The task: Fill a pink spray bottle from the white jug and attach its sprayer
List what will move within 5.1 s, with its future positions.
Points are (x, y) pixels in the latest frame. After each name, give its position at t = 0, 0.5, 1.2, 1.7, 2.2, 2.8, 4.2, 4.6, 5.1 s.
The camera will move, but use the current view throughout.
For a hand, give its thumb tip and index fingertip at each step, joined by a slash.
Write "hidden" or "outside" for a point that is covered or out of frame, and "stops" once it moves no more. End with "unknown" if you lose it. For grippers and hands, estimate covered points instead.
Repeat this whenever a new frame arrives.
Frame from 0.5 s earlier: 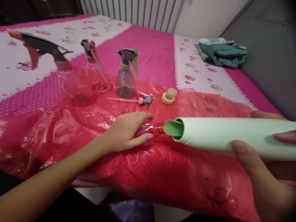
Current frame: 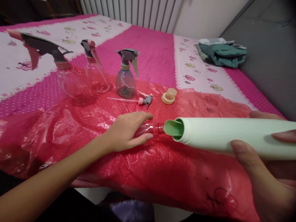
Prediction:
white jug with green spout: hidden (226, 134) (244, 132) (243, 130) stops
left hand: (153, 135)/(152, 121) (152, 134)/(151, 120) (149, 131)/(151, 119) stops

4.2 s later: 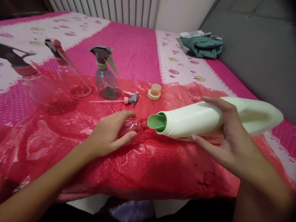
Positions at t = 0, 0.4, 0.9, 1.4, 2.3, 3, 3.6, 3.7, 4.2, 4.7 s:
right hand: (194, 132)/(201, 98) (194, 134)/(201, 100) (194, 134)/(201, 98) (197, 132)/(201, 98) (197, 134)/(202, 101) (197, 133)/(202, 102) (194, 133)/(200, 103) (196, 134)/(201, 103) (196, 134)/(201, 105) (195, 134)/(202, 103)

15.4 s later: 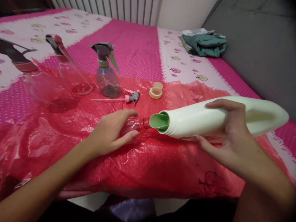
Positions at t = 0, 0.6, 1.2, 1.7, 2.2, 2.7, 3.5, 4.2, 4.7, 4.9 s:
right hand: (198, 133)/(205, 107) (196, 134)/(206, 104) (195, 134)/(205, 104) (197, 133)/(204, 104) (198, 133)/(205, 104) (200, 133)/(205, 104) (195, 134)/(206, 103) (197, 135)/(204, 99) unknown

